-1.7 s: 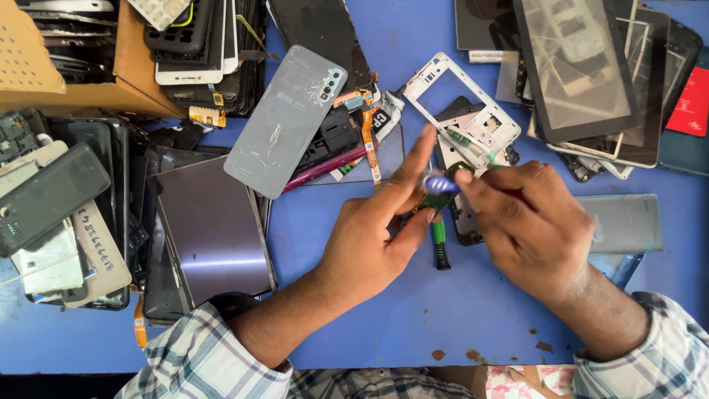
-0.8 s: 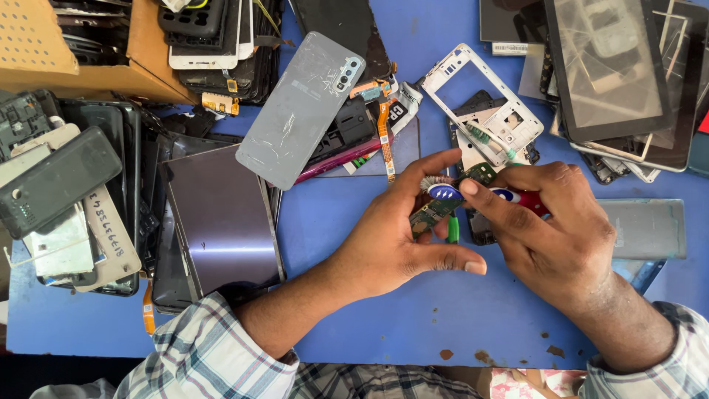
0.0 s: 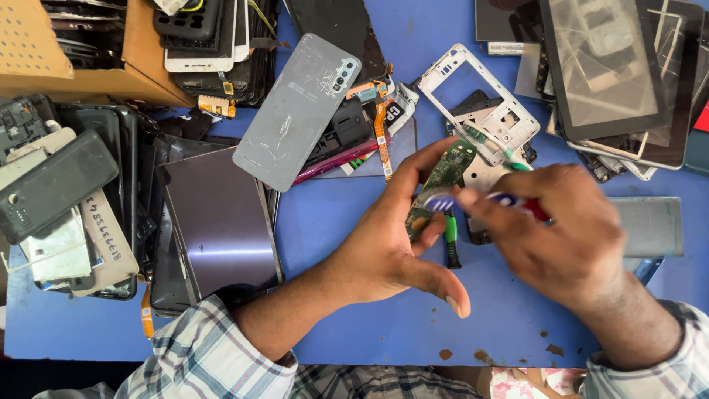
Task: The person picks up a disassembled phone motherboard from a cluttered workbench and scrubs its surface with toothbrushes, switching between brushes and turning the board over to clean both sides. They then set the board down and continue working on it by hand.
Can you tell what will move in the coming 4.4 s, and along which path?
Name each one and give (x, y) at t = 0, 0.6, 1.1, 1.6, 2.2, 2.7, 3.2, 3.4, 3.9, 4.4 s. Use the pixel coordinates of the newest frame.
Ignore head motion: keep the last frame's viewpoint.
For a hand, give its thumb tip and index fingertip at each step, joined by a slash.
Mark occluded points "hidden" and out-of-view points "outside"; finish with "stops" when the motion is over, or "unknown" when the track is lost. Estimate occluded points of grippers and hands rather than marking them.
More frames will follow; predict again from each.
green phone motherboard: (440, 186) (437, 180) (431, 182) (433, 185) (437, 187) (433, 186) (429, 185) (443, 182) (429, 178) (452, 194)
red toothbrush with blue head: (498, 201) (489, 202) (531, 174) (494, 195) (489, 199) (511, 183) (516, 175) (497, 193) (536, 167) (523, 176)
left hand: (469, 310)/(451, 150) (372, 200)/(453, 168) (391, 169)/(452, 171) (393, 176)/(452, 166) (407, 187)/(450, 157) (405, 183)/(454, 156) (403, 184)/(449, 163) (420, 197)/(458, 165) (399, 181)/(446, 161) (430, 202)/(468, 181)
right hand: (484, 212)/(467, 195) (476, 216)/(461, 208) (512, 177)/(497, 156) (484, 204)/(465, 189) (475, 210)/(466, 201) (488, 190)/(487, 176) (497, 185)/(498, 173) (488, 206)/(473, 190) (518, 172)/(512, 156) (506, 184)/(498, 162)

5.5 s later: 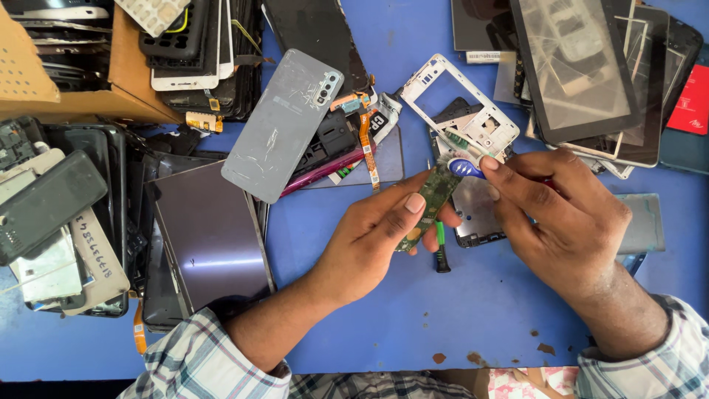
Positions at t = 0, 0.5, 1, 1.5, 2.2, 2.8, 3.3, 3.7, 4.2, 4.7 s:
green phone motherboard: (431, 199) (435, 174) (435, 187) (417, 170) (402, 163) (404, 174) (410, 175) (411, 176) (398, 164) (398, 165)
red toothbrush with blue head: (513, 178) (490, 191) (511, 172) (480, 198) (470, 200) (493, 179) (479, 190) (498, 178) (475, 190) (521, 156)
left hand: (417, 198)/(449, 173) (419, 201)/(436, 155) (422, 210)/(440, 164) (409, 189)/(428, 151) (389, 175)/(398, 159) (401, 184)/(403, 158) (404, 184)/(424, 153) (387, 177)/(426, 150) (366, 164)/(403, 141) (364, 164)/(398, 142)
right hand: (500, 185)/(487, 162) (474, 191)/(465, 172) (493, 183)/(491, 161) (468, 201)/(462, 189) (464, 220)/(444, 199) (477, 181)/(476, 176) (463, 194)/(466, 189) (482, 186)/(473, 167) (467, 203)/(454, 187) (511, 162)/(508, 140)

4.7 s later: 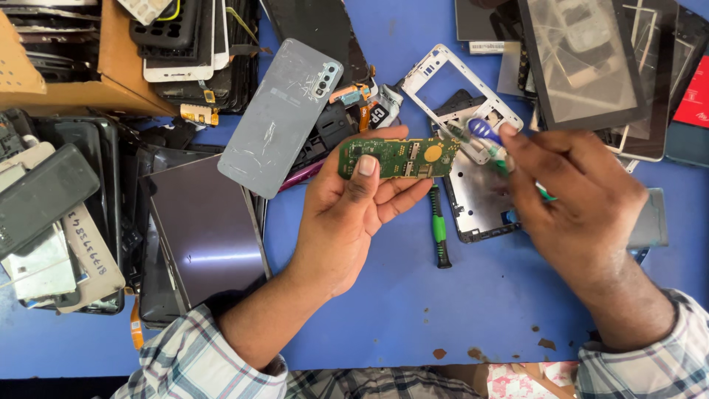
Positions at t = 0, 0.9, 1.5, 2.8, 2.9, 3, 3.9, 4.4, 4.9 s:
green phone motherboard: (399, 158) (388, 158) (382, 156) (409, 166) (408, 164) (410, 164) (422, 158) (424, 155) (422, 152)
red toothbrush with blue head: (525, 150) (489, 177) (482, 180) (476, 186) (488, 174) (497, 168) (479, 181) (500, 166) (503, 166)
left hand: (365, 158)/(399, 135) (365, 158)/(383, 135) (358, 154)/(372, 134) (400, 175)/(418, 143) (396, 173)/(414, 140) (396, 176)/(416, 139) (391, 175)/(422, 131) (407, 184)/(424, 129) (402, 185)/(421, 130)
right hand: (515, 156)/(513, 133) (477, 184)/(470, 172) (468, 188)/(468, 179) (468, 201)/(456, 183) (478, 184)/(466, 164) (481, 175)/(473, 157) (461, 184)/(474, 186) (481, 175)/(479, 163) (484, 170)/(479, 154)

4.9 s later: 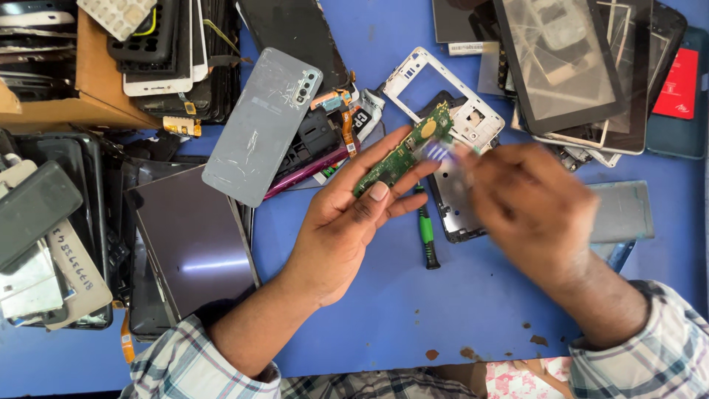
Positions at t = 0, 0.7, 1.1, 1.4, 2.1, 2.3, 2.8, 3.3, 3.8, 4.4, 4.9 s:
green phone motherboard: (403, 154) (408, 163) (405, 160) (409, 160) (406, 152) (406, 156) (392, 152) (398, 159) (421, 180) (420, 191) (427, 195)
red toothbrush with blue head: (485, 164) (513, 146) (460, 183) (451, 190) (460, 181) (462, 181) (500, 158) (499, 156) (539, 206) (513, 222) (500, 219)
left hand: (383, 187)/(402, 132) (380, 181)/(406, 142) (383, 178)/(407, 144) (378, 174)/(411, 143) (363, 172)/(405, 140) (361, 171)/(403, 141) (339, 164)/(386, 139) (350, 168)/(392, 145) (376, 185)/(411, 169) (376, 185)/(415, 173) (396, 202)/(424, 179)
right hand: (467, 169)/(460, 153) (503, 156)/(499, 127) (449, 190)/(440, 179) (446, 199)/(432, 189) (442, 191)/(454, 194) (447, 185)/(443, 177) (483, 161)/(482, 144) (483, 157)/(484, 148) (471, 182)/(499, 131) (459, 196)/(463, 186) (454, 197)/(462, 188)

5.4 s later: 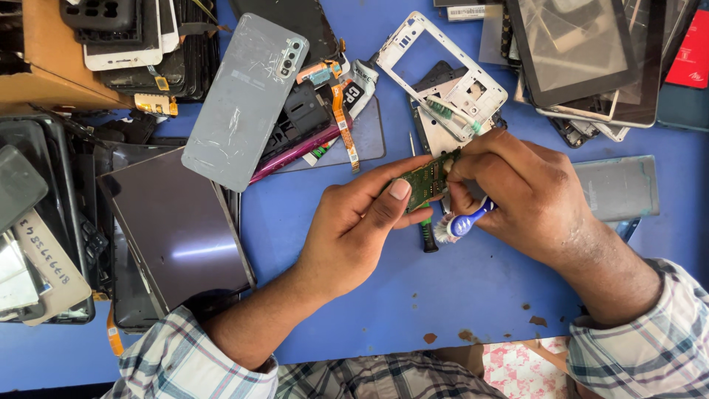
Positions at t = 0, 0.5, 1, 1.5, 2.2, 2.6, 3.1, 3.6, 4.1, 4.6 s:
green phone motherboard: (425, 181) (424, 185) (419, 182) (418, 178) (386, 150) (390, 195) (407, 195) (411, 192) (403, 209) (404, 205)
red toothbrush with blue head: (486, 206) (477, 207) (531, 172) (513, 165) (495, 105) (491, 95) (502, 107) (491, 108) (479, 110) (481, 117)
left hand: (402, 186)/(432, 163) (399, 180)/(427, 168) (373, 162)/(412, 166) (383, 167)/(413, 164) (360, 164)/(371, 139) (376, 180)/(374, 173) (391, 186)/(379, 183) (395, 185)/(385, 180) (391, 200)/(380, 193) (389, 202)/(376, 192)
right hand: (452, 186)/(463, 174) (455, 196)/(463, 180) (473, 163)/(473, 133) (464, 174)/(464, 130) (503, 121)/(524, 41) (511, 122)/(519, 61) (504, 127)/(511, 92) unknown

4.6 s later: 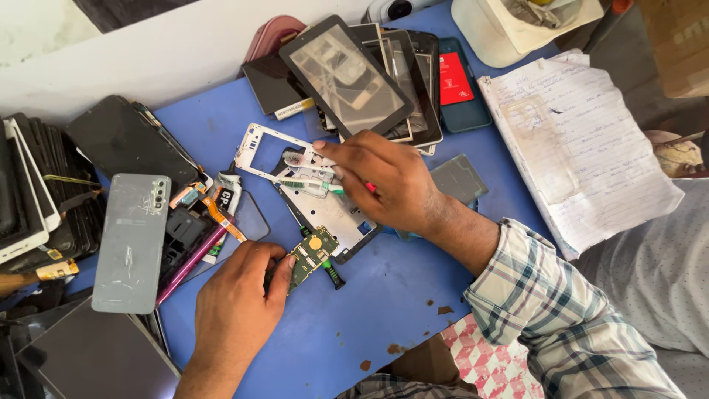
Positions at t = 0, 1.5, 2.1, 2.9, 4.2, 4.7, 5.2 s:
white plastic tub of packets and parts: (526, 20) (526, 20) outside (510, 10) (535, 6) (528, 10) (524, 11)
right hand: (346, 168)/(323, 144) (552, 7)/outside (532, 21)/outside (551, 25)/outside (557, 26)/outside (558, 27)/outside (559, 28)/outside

